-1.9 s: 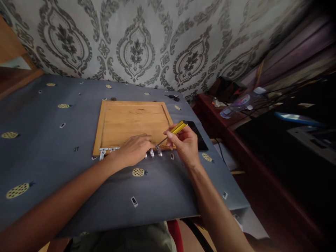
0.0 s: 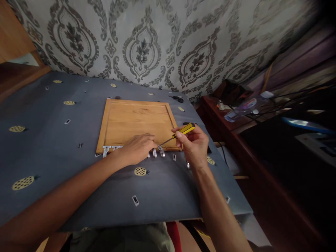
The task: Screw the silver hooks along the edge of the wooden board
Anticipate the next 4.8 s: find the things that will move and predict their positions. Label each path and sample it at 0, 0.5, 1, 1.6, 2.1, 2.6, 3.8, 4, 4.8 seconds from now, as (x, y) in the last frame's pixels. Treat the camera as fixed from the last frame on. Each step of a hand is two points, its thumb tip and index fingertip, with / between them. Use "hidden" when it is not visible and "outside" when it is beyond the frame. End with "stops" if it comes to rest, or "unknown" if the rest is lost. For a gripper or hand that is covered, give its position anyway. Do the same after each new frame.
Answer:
yellow-handled screwdriver: (178, 133) (179, 133) (179, 135) (176, 133) (179, 132) (173, 122) (150, 126) (147, 127) (147, 127)
small metal screw: hidden hidden hidden hidden hidden hidden hidden (82, 96) (164, 139)
right hand: (175, 131)/(177, 130) (173, 133)/(176, 131) (172, 134)/(176, 131) (172, 134)/(173, 129) (175, 131)/(175, 128) (162, 118)/(163, 119) (84, 98)/(83, 98) (86, 96)/(82, 98) (164, 137)/(166, 136)

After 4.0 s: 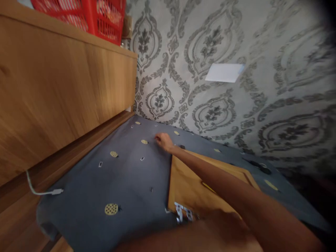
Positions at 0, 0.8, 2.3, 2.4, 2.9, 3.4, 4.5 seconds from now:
small metal screw: (155, 139) (282, 250) outside outside outside stops
right hand: (159, 140)/(154, 140) (286, 251)/(283, 246) outside outside outside outside outside

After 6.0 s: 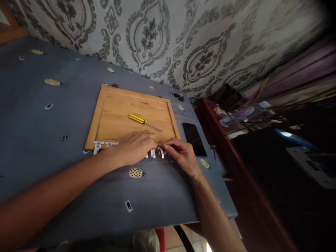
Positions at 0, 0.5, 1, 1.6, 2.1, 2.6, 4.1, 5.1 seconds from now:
yellow-handled screwdriver: (144, 122) (142, 120) (192, 131) (183, 134) (183, 135) (182, 135) (184, 135) (190, 136)
right hand: (163, 145)/(163, 150) (142, 120)/(138, 119) (190, 127)/(194, 130) (180, 132)/(184, 134) (176, 133)/(185, 135) (179, 132)/(177, 130) (182, 132)/(180, 128) (189, 131)/(187, 134)

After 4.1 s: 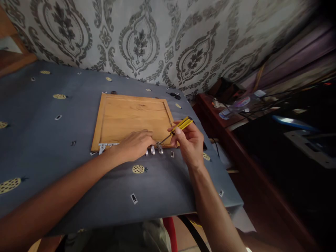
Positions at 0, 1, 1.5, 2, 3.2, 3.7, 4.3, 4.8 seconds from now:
right hand: (175, 127)/(173, 124) (180, 125)/(180, 128) (176, 126)/(179, 130) (170, 130)/(172, 128) (166, 132)/(169, 130) (165, 133)/(166, 128) (165, 133)/(164, 126) (163, 134)/(164, 126)

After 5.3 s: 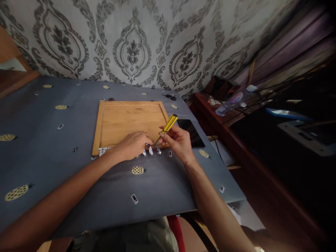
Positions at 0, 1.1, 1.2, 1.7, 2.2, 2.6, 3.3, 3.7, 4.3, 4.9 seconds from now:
left hand: (143, 144)/(153, 148) (179, 101)/(185, 106) (177, 100)/(183, 106) (179, 103)/(187, 109) (181, 104)/(187, 110) (181, 106)/(188, 112) (187, 106)/(190, 110) (185, 110)/(193, 109) (185, 102)/(186, 108) (182, 101)/(181, 109)
right hand: (158, 133)/(158, 128) (161, 142)/(161, 142) (158, 149)/(160, 151) (156, 152)/(158, 157) (157, 150)/(158, 157) stops

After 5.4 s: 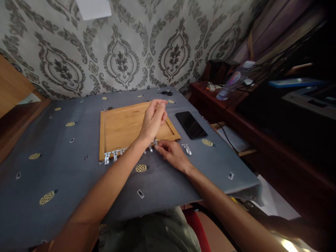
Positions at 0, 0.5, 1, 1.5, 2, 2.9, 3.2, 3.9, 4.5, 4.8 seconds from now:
left hand: (165, 102)/(168, 106) (166, 106)/(170, 106) (162, 101)/(163, 108) (162, 102)/(166, 109) (159, 97)/(162, 109) (165, 100)/(166, 108) (169, 101)/(172, 109) (165, 97)/(167, 107) (163, 98)/(165, 108) (167, 102)/(170, 109)

